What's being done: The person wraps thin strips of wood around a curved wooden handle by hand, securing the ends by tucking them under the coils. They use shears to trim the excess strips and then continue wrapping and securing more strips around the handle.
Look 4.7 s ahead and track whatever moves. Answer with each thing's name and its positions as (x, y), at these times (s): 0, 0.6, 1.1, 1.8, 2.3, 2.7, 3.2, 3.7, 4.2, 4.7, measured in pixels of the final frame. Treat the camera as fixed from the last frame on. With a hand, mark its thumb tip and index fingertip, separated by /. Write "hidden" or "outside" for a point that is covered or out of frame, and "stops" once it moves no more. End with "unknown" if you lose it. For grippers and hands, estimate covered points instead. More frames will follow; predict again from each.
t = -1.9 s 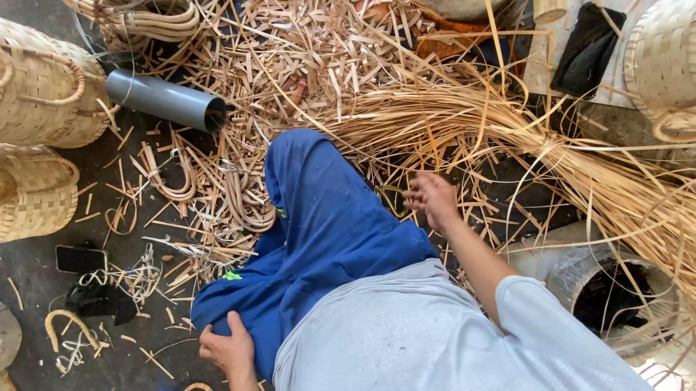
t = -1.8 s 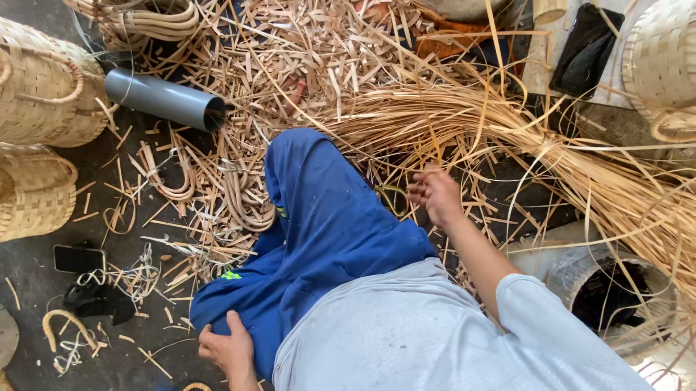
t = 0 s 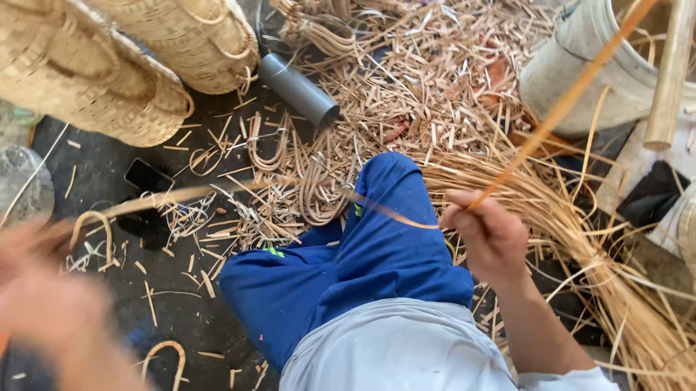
thin flat wood strip: (462, 215) (402, 247) (361, 267) (402, 282) (398, 298) (414, 288) (414, 290) (412, 280) (413, 281) (385, 274)
tied bundle of U-shaped handles: (318, 192) (318, 192) (318, 192) (318, 192) (318, 192) (318, 192) (318, 192) (318, 192) (305, 192) (300, 219)
left hand: (63, 212)/(42, 199) (359, 229)/(364, 219) (338, 254)/(342, 257) (350, 251)/(358, 240) (351, 251)/(347, 250) (325, 239)/(317, 231) (308, 230)/(313, 222) (311, 234)/(313, 226) (305, 226)/(299, 222) (294, 256)/(297, 253)
right hand: (467, 212)/(461, 197) (490, 299)/(482, 289) (375, 276)/(372, 272) (381, 259)/(384, 271) (376, 273)/(377, 278) (385, 254)/(387, 254) (381, 243)/(382, 242) (381, 238)/(380, 238) (382, 237)/(382, 237) (305, 264)/(301, 252)

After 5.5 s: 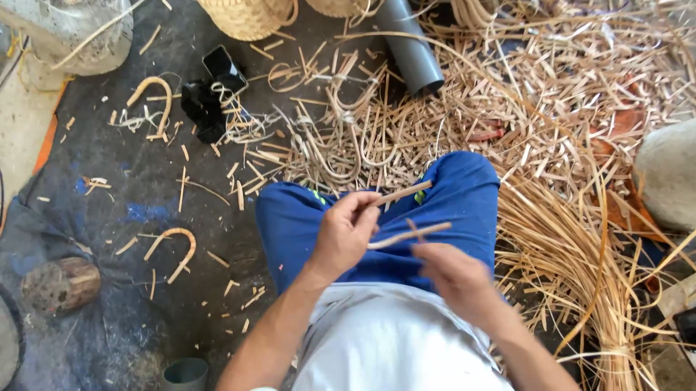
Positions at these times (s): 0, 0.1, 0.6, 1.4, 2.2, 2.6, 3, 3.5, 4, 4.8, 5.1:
thin flat wood strip: (416, 235) (453, 238) (451, 251) (440, 250) (432, 252) (475, 239) (460, 288) (457, 263) (438, 280) (487, 286) (502, 276)
U-shaped wooden handle: (375, 217) (372, 220) (424, 251) (422, 253) (418, 254) (414, 228) (416, 221) (402, 204) (396, 213) (422, 240) (414, 235)
left hand: (378, 208)/(380, 200) (377, 215)/(376, 209) (418, 255)/(425, 241) (425, 260)/(428, 241) (421, 262)/(417, 250) (410, 234)/(403, 224) (413, 225)/(408, 221) (400, 203)/(398, 203) (395, 211)/(393, 209) (424, 245)/(428, 234) (414, 234)/(415, 229)
right hand: (432, 267)/(421, 251) (470, 263)/(466, 246) (478, 264)/(470, 251) (453, 260)/(446, 250) (447, 259)/(440, 248) (484, 252)/(481, 246) (457, 267)/(451, 259) (442, 229)/(437, 209) (420, 243)/(421, 227) (416, 223)/(419, 235) (419, 231)/(417, 241)

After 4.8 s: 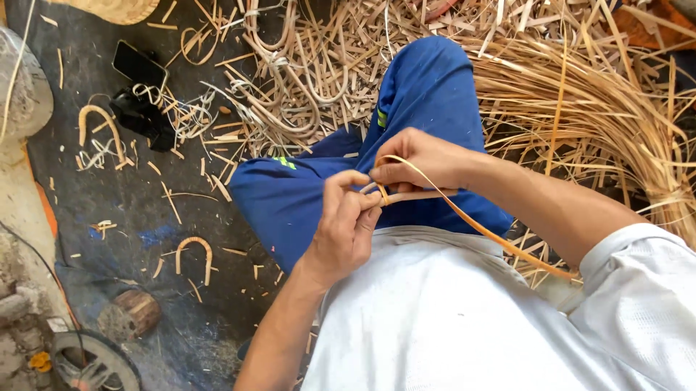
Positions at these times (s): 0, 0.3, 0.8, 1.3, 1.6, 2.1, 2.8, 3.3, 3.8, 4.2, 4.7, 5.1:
thin flat wood strip: (468, 219) (490, 195) (438, 206) (446, 252) (474, 197) (489, 190) (480, 186) (481, 232) (468, 246) (506, 186) (508, 186) (498, 188)
U-shaped wooden handle: (381, 198) (378, 190) (366, 178) (377, 198) (380, 202) (385, 204) (380, 186) (383, 191) (379, 193) (389, 209) stops
left hand: (377, 207)/(374, 196) (368, 196)/(367, 189) (362, 180)/(363, 180) (380, 206)/(381, 202) (381, 211)/(374, 206) (380, 207)/(385, 195) (377, 190)/(384, 184) (389, 212)/(390, 206) (381, 216)/(388, 207) (385, 218)/(383, 206) (385, 218)/(383, 212) (388, 220)/(390, 204)
right hand: (375, 176)/(383, 187) (388, 180)/(392, 188) (476, 168)/(471, 156) (394, 208)/(391, 197) (378, 186)/(381, 193) (382, 197)/(391, 208) (398, 217)/(386, 206) (393, 202)/(393, 196) (389, 204)/(392, 200) (385, 190)/(395, 206) (389, 185)/(393, 197) (384, 194)/(390, 208)

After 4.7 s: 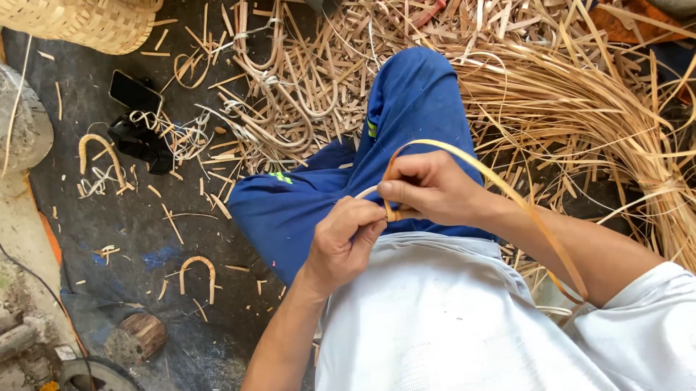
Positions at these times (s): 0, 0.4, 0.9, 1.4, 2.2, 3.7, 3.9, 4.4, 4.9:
thin flat wood strip: (500, 185) (491, 187) (447, 188) (390, 205) (469, 194) (488, 151) (472, 118) (421, 126) (403, 140)
U-shaped wooden handle: (386, 211) (389, 213) (379, 199) (388, 193) (395, 215) (398, 208) (398, 204) (383, 188) (381, 197)
left hand: (382, 222)/(379, 215) (385, 223)/(385, 207) (371, 203)/(375, 197) (379, 197)/(385, 193) (388, 224)/(389, 210) (389, 218)/(390, 202) (386, 214)/(387, 201) (374, 199)/(379, 192) (386, 214)/(387, 206)
right hand: (384, 189)/(389, 201) (380, 198)/(387, 212) (498, 155)/(515, 160) (406, 225)/(392, 214) (383, 201)/(399, 220) (380, 192)/(396, 207) (398, 186)/(417, 201) (516, 145)/(511, 137) (395, 215)/(386, 211)

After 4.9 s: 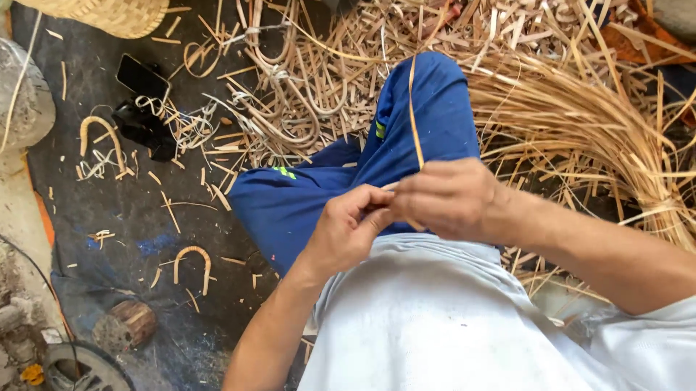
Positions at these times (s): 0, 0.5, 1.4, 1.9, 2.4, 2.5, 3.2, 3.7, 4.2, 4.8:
thin flat wood strip: (415, 136) (414, 184) (472, 224) (475, 276) (456, 172) (449, 155) (456, 227) (428, 260) (416, 197) (425, 144)
U-shaped wooden handle: (389, 192) (404, 201) (383, 184) (388, 200) (406, 204) (409, 203) (387, 174) (394, 180) (408, 204) (385, 186)
left hand: (393, 210)/(394, 202) (397, 212)/(394, 194) (372, 193)/(378, 185) (383, 205)/(392, 195) (399, 217)/(388, 207) (397, 215)/(390, 201) (375, 183)/(380, 176) (386, 188)/(388, 183) (405, 212)/(400, 202) (376, 192)/(380, 182)
right hand: (404, 211)/(395, 206) (384, 185)/(395, 200) (530, 214)/(547, 157) (404, 226)/(388, 218) (398, 193)/(402, 189) (391, 188)/(399, 192) (541, 106)/(551, 101) (404, 219)/(395, 213) (401, 188)/(406, 188) (466, 143)/(475, 161)

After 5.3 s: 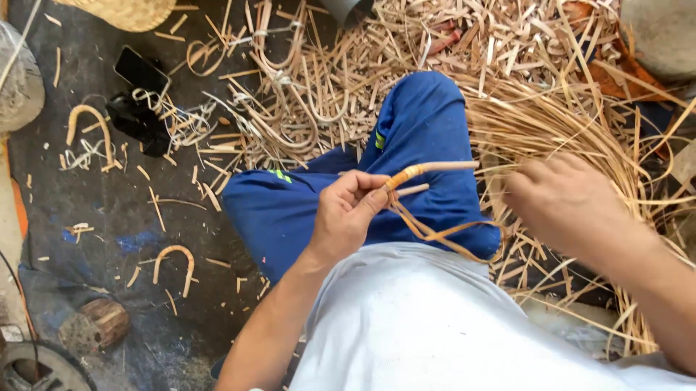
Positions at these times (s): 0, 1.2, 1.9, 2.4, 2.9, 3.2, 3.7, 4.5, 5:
thin flat wood strip: (446, 235) (475, 268) (455, 270) (467, 268) (461, 268) (460, 269) (457, 259) (503, 214) (480, 238)
U-shaped wooden handle: (393, 182) (412, 197) (393, 202) (415, 198) (414, 196) (414, 195) (402, 190) (383, 180) (381, 175)
left hand: (382, 188)/(389, 180) (413, 206)/(408, 195) (407, 211)/(406, 206) (407, 208)/(400, 195) (408, 205)/(402, 189) (413, 205)/(406, 191) (397, 197)/(395, 184) (372, 192)/(372, 188) (369, 190)/(368, 186)
right hand: (502, 201)/(499, 188) (407, 188)/(420, 182) (401, 214)/(414, 200) (393, 181)/(407, 189) (392, 178)/(408, 191) (393, 176)/(408, 189) (473, 202)/(472, 173) (630, 249)/(606, 201) (626, 238)/(648, 186)

